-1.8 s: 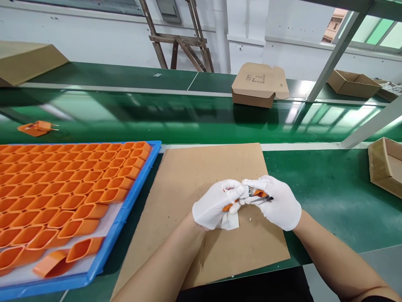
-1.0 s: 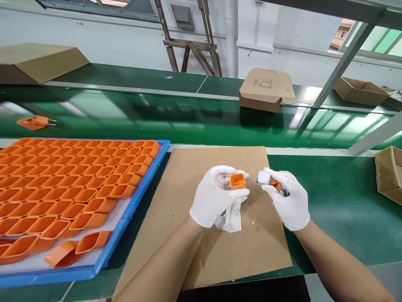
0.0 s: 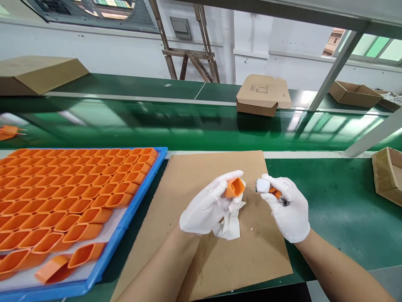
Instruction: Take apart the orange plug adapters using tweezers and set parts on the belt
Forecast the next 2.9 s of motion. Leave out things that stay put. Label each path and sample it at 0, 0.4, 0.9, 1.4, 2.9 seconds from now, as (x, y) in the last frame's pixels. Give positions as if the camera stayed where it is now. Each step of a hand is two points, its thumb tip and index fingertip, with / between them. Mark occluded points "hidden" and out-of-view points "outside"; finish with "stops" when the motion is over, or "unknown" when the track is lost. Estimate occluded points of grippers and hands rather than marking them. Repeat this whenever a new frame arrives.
orange adapter shell: (234, 188) (235, 188) (239, 196) (240, 198) (249, 203)
orange plug end with white-wrapped circuit: (268, 188) (262, 194) (258, 199) hidden (261, 209)
metal tweezers: (283, 201) (280, 207) (270, 216) hidden (281, 191)
left hand: (230, 182)/(241, 175) (233, 179)/(239, 179) (241, 186)/(243, 188) (243, 192)/(245, 190) (248, 199)/(251, 193)
right hand: (265, 192)/(263, 178) (261, 197)/(255, 184) (259, 200)/(252, 186) unknown

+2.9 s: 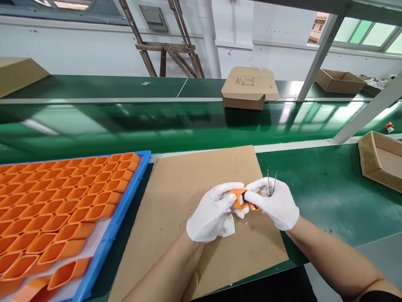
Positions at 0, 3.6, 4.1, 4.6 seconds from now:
orange adapter shell: (237, 199) (206, 157) stops
orange plug end with white-wrapped circuit: (251, 204) (220, 156) stops
orange adapter shell: (30, 292) outside hidden hidden
metal tweezers: (271, 184) hidden hidden (266, 161)
white cloth wipe: (227, 226) (230, 209) stops
left hand: (237, 195)/(242, 188) (46, 282)/(34, 275) (15, 277)/(2, 283) unknown

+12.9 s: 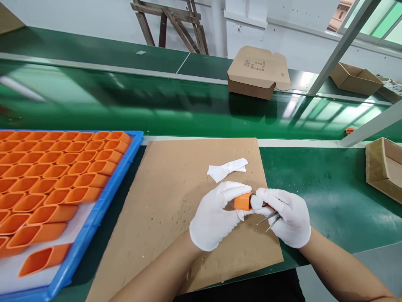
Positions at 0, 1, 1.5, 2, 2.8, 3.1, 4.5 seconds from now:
orange adapter shell: (242, 201) (244, 204) (240, 192) (241, 196) (240, 201) (242, 205) (243, 206)
orange plug end with white-wrapped circuit: hidden hidden (270, 195) (262, 198) (264, 203) (267, 200) hidden
metal tweezers: hidden hidden (287, 209) (273, 209) (282, 210) (287, 208) hidden
left hand: (243, 207)/(251, 192) (250, 209)/(254, 194) (252, 199)/(246, 186) (257, 206)/(249, 189) (256, 209)/(248, 191) (254, 208)/(250, 185) (241, 212)/(253, 192)

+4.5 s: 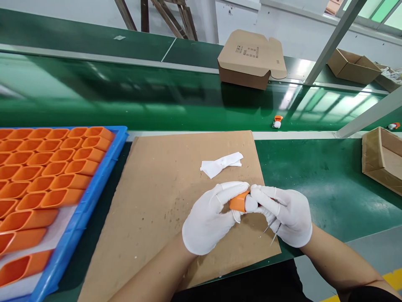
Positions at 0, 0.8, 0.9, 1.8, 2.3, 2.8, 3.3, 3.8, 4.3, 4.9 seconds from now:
orange adapter shell: (239, 202) (237, 194) (236, 193) (238, 195) (241, 196) (244, 200) (245, 208) (248, 203) (248, 206) (246, 193)
orange plug end with white-wrapped circuit: hidden (252, 193) (251, 193) (253, 197) (249, 198) (254, 209) (255, 219) (262, 220) (260, 207) (258, 194)
metal tweezers: hidden (274, 207) (274, 205) (269, 208) (257, 226) (278, 191) (273, 199) (267, 192) (265, 189) (270, 196)
left hand: (236, 207)/(249, 188) (250, 198)/(246, 181) (248, 198)/(245, 180) (241, 199)/(247, 182) (238, 203)/(247, 186) (242, 201)/(255, 188) (252, 209)/(262, 195) (254, 212)/(260, 187) (258, 213)/(264, 195) (250, 199)/(256, 182)

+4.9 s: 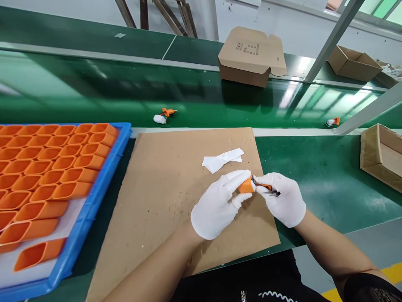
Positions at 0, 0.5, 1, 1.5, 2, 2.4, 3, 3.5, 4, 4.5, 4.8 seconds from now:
orange adapter shell: (246, 186) (257, 194) (246, 182) (246, 186) (232, 174) (240, 178) (238, 185) (245, 187) (245, 191) stops
orange plug end with white-wrapped circuit: (258, 187) (264, 177) (256, 170) (261, 183) (262, 184) (255, 180) (266, 184) (266, 188) (260, 190) (262, 190) (264, 191)
metal tweezers: (269, 190) (273, 182) (270, 202) (275, 198) (285, 190) (274, 198) (288, 194) (295, 202) (290, 212) (293, 208) (295, 209)
left hand: (250, 192)/(256, 175) (255, 200)/(260, 182) (243, 184)/(252, 174) (249, 189)/(255, 186) (232, 174)/(241, 160) (245, 182)/(244, 164) (247, 192)/(241, 175) (243, 196)/(251, 174) (245, 198)/(253, 179) (246, 201)/(253, 181) (248, 202)/(253, 181)
right hand: (262, 186)/(252, 182) (261, 179)/(259, 180) (262, 186)/(255, 164) (258, 190)/(254, 168) (263, 185)/(258, 168) (258, 188)/(248, 173) (263, 185)/(266, 170) (262, 193)/(270, 178) (264, 193)/(266, 179) (265, 195)/(267, 178) (267, 196)/(270, 179)

